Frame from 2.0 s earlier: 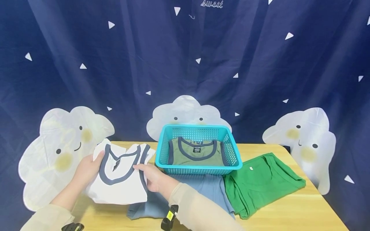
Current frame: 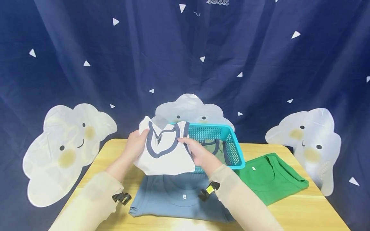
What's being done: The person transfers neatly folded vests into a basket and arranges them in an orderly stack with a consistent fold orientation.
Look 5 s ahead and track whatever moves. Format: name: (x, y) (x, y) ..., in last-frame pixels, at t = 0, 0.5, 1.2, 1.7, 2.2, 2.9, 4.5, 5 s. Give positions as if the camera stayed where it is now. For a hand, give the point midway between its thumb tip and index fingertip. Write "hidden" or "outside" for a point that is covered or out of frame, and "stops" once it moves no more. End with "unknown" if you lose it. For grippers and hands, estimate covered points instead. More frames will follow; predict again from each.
white vest with navy trim: (165, 148) (176, 146) (186, 143) (193, 141) (198, 142) (200, 144) (199, 149) (200, 148)
left hand: (146, 132) (156, 135) (167, 132) (172, 131) (174, 134) (174, 136) (173, 148) (173, 150)
right hand: (174, 142) (186, 140) (200, 137) (209, 136) (216, 136) (223, 140) (225, 146) (224, 148)

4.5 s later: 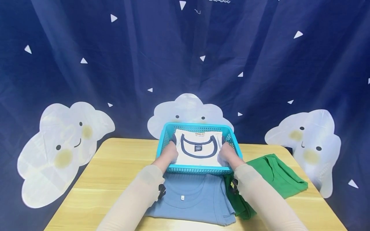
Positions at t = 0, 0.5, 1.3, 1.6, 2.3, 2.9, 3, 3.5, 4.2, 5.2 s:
left hand: (171, 148) (172, 150) (173, 143) (182, 147) (185, 156) (183, 157) (183, 157) (184, 158) (183, 151) (183, 151)
right hand: (224, 147) (223, 149) (220, 143) (212, 147) (208, 154) unknown

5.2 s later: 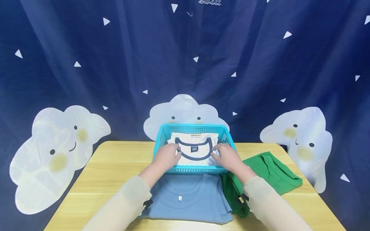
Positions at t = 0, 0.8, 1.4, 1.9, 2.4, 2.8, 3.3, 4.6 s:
left hand: (179, 152) (173, 160) (169, 171) (166, 178) (163, 184) (160, 192) (158, 198) (142, 191)
right hand: (211, 153) (211, 161) (212, 168) (211, 175) (210, 183) (211, 190) (211, 196) (218, 193)

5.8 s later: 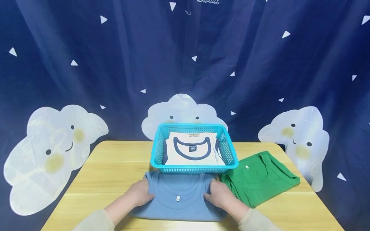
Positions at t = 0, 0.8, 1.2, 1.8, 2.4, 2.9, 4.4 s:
blue folded vest: (179, 196) (179, 199) (180, 199) (180, 200) (180, 196) (178, 194) (181, 187)
left hand: (148, 188) (154, 190) (158, 187) (162, 191) (159, 180) (154, 179) (149, 177)
right hand: (207, 191) (204, 192) (202, 192) (203, 192) (208, 189) (208, 186) (211, 173)

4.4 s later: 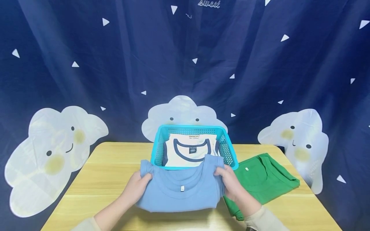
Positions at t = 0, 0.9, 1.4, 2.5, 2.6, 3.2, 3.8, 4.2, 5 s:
blue folded vest: (182, 189) (184, 175) (186, 166) (191, 150) (192, 148) (193, 147) (196, 150) stops
left hand: (149, 179) (150, 168) (154, 159) (160, 142) (161, 140) (165, 137) (169, 138) (168, 139) (164, 142)
right hand: (211, 174) (216, 167) (218, 158) (220, 141) (220, 139) (221, 136) (220, 138) stops

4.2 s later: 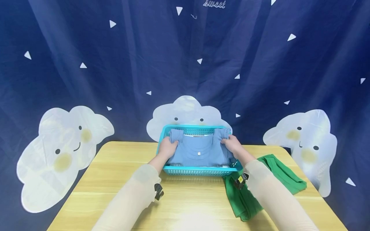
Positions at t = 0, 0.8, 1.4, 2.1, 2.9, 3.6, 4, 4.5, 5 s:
left hand: (172, 139) (168, 142) (170, 141) (178, 142) (179, 149) unknown
right hand: (223, 138) (224, 140) (224, 141) (211, 143) (212, 151) stops

